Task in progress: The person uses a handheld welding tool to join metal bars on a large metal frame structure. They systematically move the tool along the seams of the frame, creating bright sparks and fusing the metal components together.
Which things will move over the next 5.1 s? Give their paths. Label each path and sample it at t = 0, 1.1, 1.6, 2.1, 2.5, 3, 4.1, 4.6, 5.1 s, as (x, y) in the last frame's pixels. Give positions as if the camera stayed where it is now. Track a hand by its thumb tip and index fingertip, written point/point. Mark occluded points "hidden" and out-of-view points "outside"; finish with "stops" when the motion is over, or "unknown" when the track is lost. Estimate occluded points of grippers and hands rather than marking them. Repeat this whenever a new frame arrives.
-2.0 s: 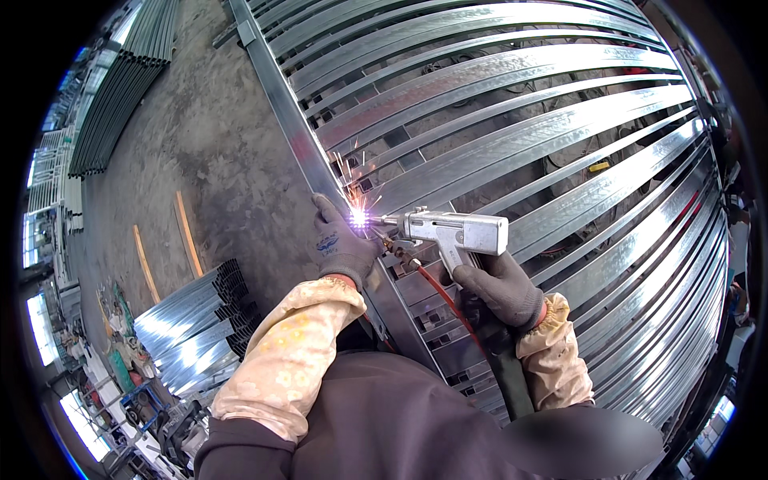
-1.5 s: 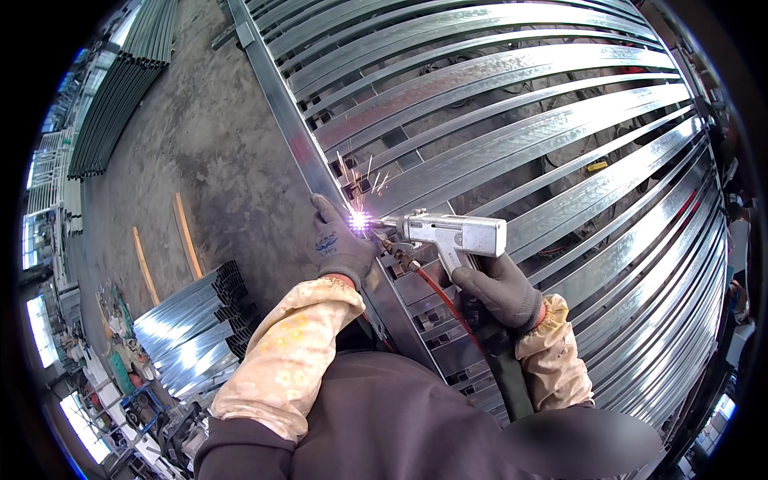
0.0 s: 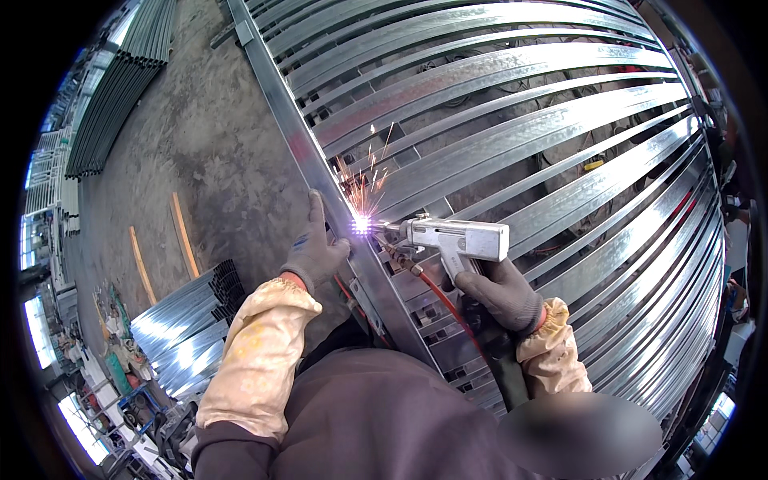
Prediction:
silver handheld laser welding gun with hose: (455, 240) (465, 250) (470, 253) (443, 209) (438, 209) (437, 210) (438, 212) stops
left hand: (342, 240)/(311, 192) outside (348, 306)/(366, 283) (318, 209)/(332, 212) (319, 205)/(321, 206) stops
right hand: (459, 275)/(453, 250) (472, 283)/(463, 264) (476, 290)/(467, 260) (450, 242)/(446, 225) (442, 242)/(439, 227) (442, 244)/(438, 229) (443, 247)/(440, 232) (441, 247)/(438, 232) (449, 247)/(445, 226)

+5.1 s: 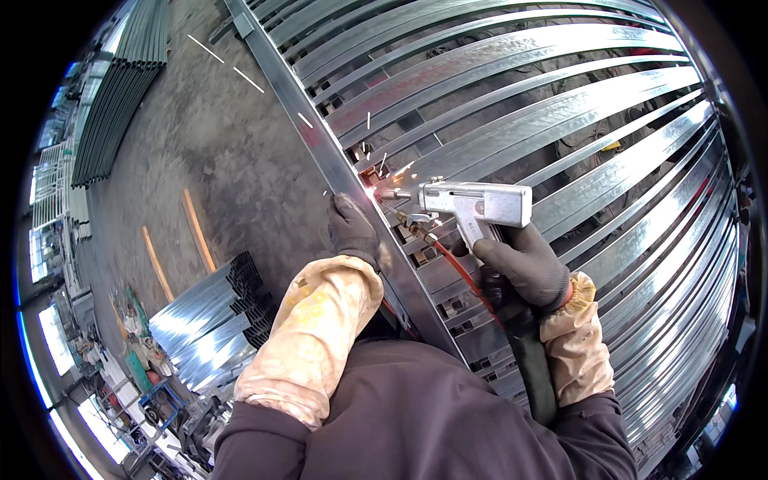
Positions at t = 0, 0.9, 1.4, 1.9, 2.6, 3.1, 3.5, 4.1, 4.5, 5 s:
silver handheld laser welding gun with hose: (470, 204) hidden hidden hidden (539, 278) (514, 273) (502, 270) stops
left hand: (339, 195)/(338, 196) (346, 178)/(351, 182) (407, 227)/(341, 186) (412, 241)/(341, 193) (409, 245)/(341, 197) (375, 230)/(339, 196) (367, 226)/(340, 196) stops

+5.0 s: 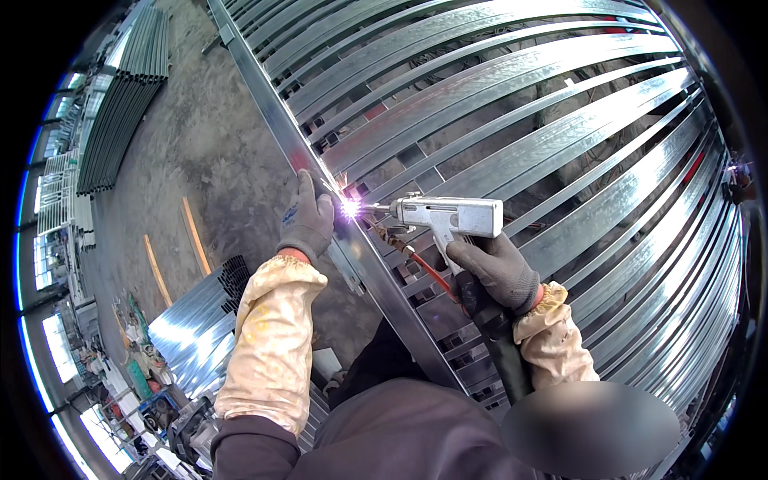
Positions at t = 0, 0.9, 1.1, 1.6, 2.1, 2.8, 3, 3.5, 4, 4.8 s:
silver handheld laser welding gun with hose: (445, 217) (450, 223) (451, 225) (454, 227) (514, 303) (524, 334) (520, 331) (510, 335) (511, 320) (492, 312)
left hand: (323, 196)/(300, 170) (322, 196)/(300, 170) (323, 196)/(300, 170) (322, 196)/(302, 170) (320, 190)/(298, 165) (458, 255)/(461, 183) (456, 256)/(465, 182) (445, 254)/(462, 180) (438, 251)/(463, 180) unknown
right hand: (449, 246)/(441, 229) (453, 251)/(443, 233) (455, 256)/(444, 243) (460, 256)/(451, 243) (519, 335)/(510, 301) (528, 367)/(523, 332) (522, 368)/(513, 333) (513, 372)/(500, 341) (514, 353)/(498, 334) (498, 343)/(485, 320)

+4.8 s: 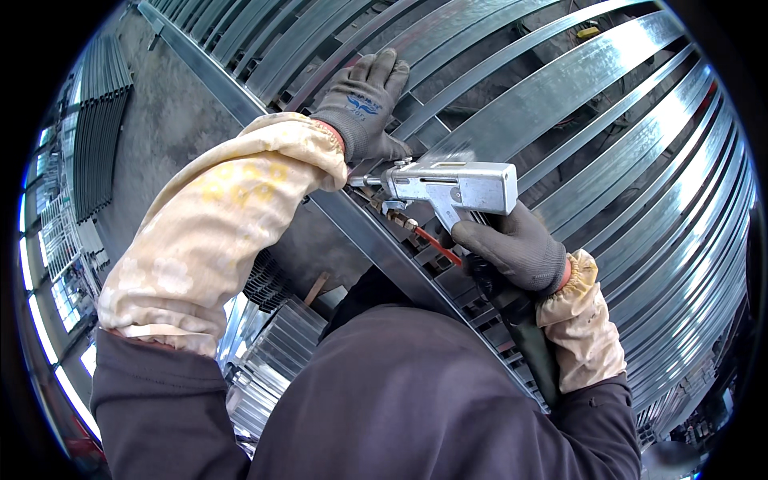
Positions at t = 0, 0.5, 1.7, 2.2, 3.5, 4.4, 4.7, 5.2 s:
silver handheld laser welding gun with hose: (444, 190) (444, 190) (453, 200) (514, 246) (474, 223) (472, 230) stops
right hand: (454, 227)/(443, 204) (456, 230)/(445, 207) (462, 242)/(451, 215) (521, 294)/(511, 248) (480, 267)/(466, 236) (480, 273)/(466, 239) unknown

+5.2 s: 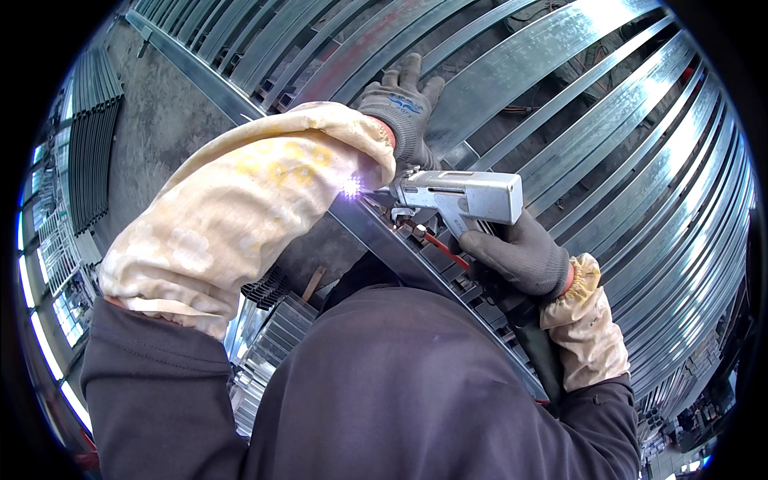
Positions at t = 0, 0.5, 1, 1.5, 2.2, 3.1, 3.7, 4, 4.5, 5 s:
silver handheld laser welding gun with hose: (455, 197) (458, 200) (461, 205) (465, 210) (469, 215) (476, 225) (479, 229) (482, 232) (484, 236) (604, 233)
right hand: (464, 240)/(452, 211) (467, 243)/(453, 210) (470, 246)/(457, 217) (474, 251)/(461, 218) (479, 259)/(466, 229) (484, 270)/(473, 229) (487, 276)/(479, 233) (490, 277)/(482, 235) (492, 281)/(482, 240) (609, 288)/(598, 241)

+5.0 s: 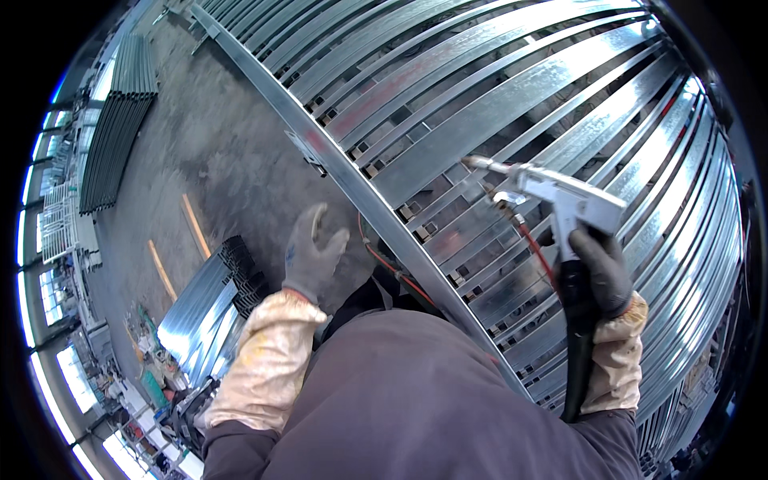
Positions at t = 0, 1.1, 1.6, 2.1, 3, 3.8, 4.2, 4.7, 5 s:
silver handheld laser welding gun with hose: (566, 202) hidden hidden (555, 242) (500, 227) (493, 224) (493, 225) stops
left hand: (344, 235)/(324, 205) (419, 218)/(412, 181) (410, 217)/(380, 186) (414, 224)/(367, 205) (438, 194)/(442, 128) stops

